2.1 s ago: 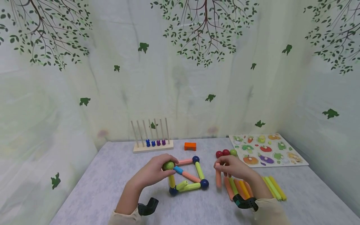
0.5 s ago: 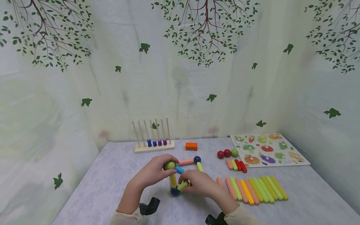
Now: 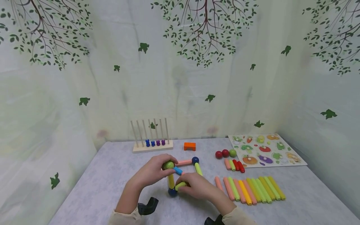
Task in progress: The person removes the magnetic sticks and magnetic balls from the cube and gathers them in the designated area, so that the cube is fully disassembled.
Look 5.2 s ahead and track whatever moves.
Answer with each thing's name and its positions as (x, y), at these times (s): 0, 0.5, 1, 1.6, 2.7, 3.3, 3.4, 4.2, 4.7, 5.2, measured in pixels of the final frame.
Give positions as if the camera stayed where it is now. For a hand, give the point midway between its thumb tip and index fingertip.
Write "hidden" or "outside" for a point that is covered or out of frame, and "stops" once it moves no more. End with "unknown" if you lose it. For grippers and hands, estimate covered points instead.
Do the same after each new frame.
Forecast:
short green magnetic stick: (181, 186) (181, 186) (182, 186) (184, 185) (202, 165) (223, 167) stops
green magnetic ball: (169, 166) (169, 166) (169, 166) (171, 168) (169, 166) (168, 167) (168, 166) (172, 167) (176, 169) (177, 169)
dark blue magnetic ball: (173, 191) (173, 193) (175, 195) (178, 200) (174, 192) (174, 192) (174, 192) (174, 192) (174, 192) (175, 188)
left hand: (172, 167) (172, 167) (172, 168) (173, 170) (171, 168) (171, 169) (171, 169) (174, 169) (173, 182) (176, 188)
right hand: (171, 187) (173, 186) (175, 184) (173, 188) (192, 166) (214, 164) (215, 163) (185, 160) (167, 170) (168, 170)

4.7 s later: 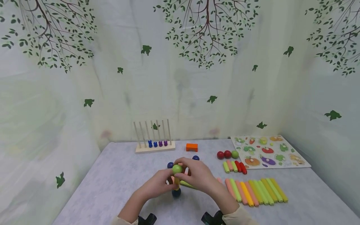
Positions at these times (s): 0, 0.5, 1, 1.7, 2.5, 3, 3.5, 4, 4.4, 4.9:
green magnetic ball: (177, 169) (178, 169) (179, 167) (205, 149) (212, 154) stops
long yellow magnetic stick: (177, 182) (178, 183) (176, 181) (171, 179) (169, 179) (169, 179) (169, 179) (170, 181) (173, 179) (193, 167)
dark blue magnetic ball: (176, 193) (177, 188) (174, 187) (169, 186) hidden hidden hidden hidden hidden (171, 187)
right hand: (169, 170) (170, 170) (172, 167) (198, 151) (206, 154) (205, 151) (171, 167) (165, 178) (167, 177) (186, 160)

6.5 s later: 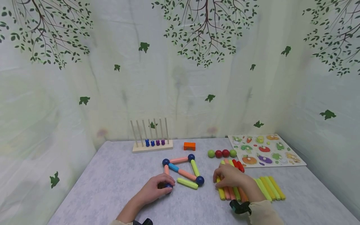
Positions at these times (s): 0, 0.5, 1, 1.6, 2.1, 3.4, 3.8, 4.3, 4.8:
long yellow magnetic stick: (220, 189) (225, 190) (227, 189) (230, 187) stops
long green magnetic stick: (188, 184) (188, 184) (188, 184) (187, 188) (190, 187) (221, 188) (223, 190) stops
dark blue magnetic ball: (168, 186) (168, 186) (168, 186) (168, 186) (168, 186) (168, 186) (168, 186) (168, 186) (178, 196)
long pink magnetic stick: (167, 170) (167, 170) (167, 170) (167, 170) (167, 170) (167, 170) (167, 170) (167, 170) (168, 178)
dark blue magnetic ball: (166, 162) (166, 162) (166, 162) (166, 162) (166, 162) (166, 162) (166, 162) (166, 162) (164, 172)
right hand: (209, 184) (212, 183) (186, 176) (182, 192) (181, 186) (208, 178) (209, 183) (203, 178) (194, 181)

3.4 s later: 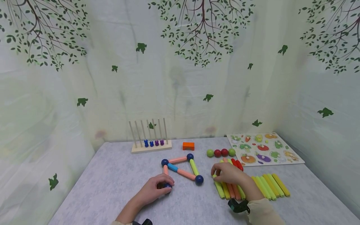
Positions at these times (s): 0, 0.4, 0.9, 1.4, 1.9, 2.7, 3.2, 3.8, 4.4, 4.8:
dark blue magnetic ball: (167, 186) (167, 186) (167, 186) (177, 196) (177, 196) (179, 200) (187, 194) (196, 184) (196, 184) (201, 177)
long pink magnetic stick: (165, 170) (165, 170) (165, 170) (166, 178) (169, 184) (171, 188) (174, 187) (183, 187) stops
dark blue magnetic ball: (165, 162) (165, 162) (165, 162) (163, 172) (162, 172) (162, 178) (160, 178) (167, 186) stops
dark blue magnetic ball: (190, 157) (190, 157) (190, 157) (187, 160) (187, 160) (184, 162) (179, 160) (167, 163) stops
dark blue magnetic ball: (199, 179) (199, 179) (199, 179) (202, 180) (202, 180) (202, 175) (202, 172) (193, 160) stops
short blue magnetic stick: (173, 167) (173, 167) (173, 167) (172, 175) (173, 175) (172, 178) (172, 178) (176, 180) stops
long pink magnetic stick: (178, 160) (178, 160) (178, 160) (175, 166) (175, 166) (175, 168) (171, 169) (167, 170) stops
long green magnetic stick: (194, 167) (194, 167) (194, 167) (193, 169) (193, 169) (190, 167) (190, 166) (180, 162) stops
right hand: (207, 178) (208, 182) (202, 178) (193, 181) (191, 181) (179, 189) (179, 195) (187, 188) (187, 186) (192, 179)

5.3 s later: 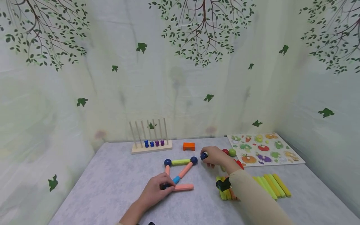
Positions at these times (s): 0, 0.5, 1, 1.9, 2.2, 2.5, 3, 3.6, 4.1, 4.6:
long pink magnetic stick: (183, 187) (183, 187) (183, 187) (181, 192) (183, 194) (192, 191) (192, 185) (216, 192) (219, 193) (223, 194)
right hand: (196, 159) (195, 154) (194, 160) (177, 193) (180, 192) (189, 192) (185, 186) (201, 182) (207, 183) (209, 184)

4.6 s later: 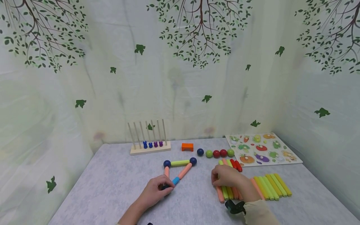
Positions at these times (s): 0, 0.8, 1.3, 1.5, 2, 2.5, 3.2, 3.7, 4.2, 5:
dark blue magnetic ball: (164, 186) (179, 197) (189, 199) (191, 200) (193, 204) stops
dark blue magnetic ball: (167, 164) (169, 171) (169, 179) (168, 182) (162, 186) stops
dark blue magnetic ball: (193, 161) (193, 161) (191, 162) (187, 162) (177, 165) stops
long pink magnetic stick: (185, 171) (189, 172) (191, 172) (189, 173) (182, 177) (183, 177) (187, 176) (188, 174) (197, 175) (215, 194)
short blue magnetic stick: (176, 181) (184, 185) (190, 192) stops
long pink magnetic stick: (167, 171) (172, 180) (180, 190) (180, 191) (178, 197) stops
long green magnetic stick: (180, 163) (181, 166) (181, 170) (178, 171) (170, 176) stops
left hand: (169, 187) (172, 187) (171, 180) (170, 180) stops
right hand: (207, 184) (189, 183) (180, 198) (181, 200) (177, 177) (175, 174) (177, 171) (179, 168) (189, 168) (201, 183)

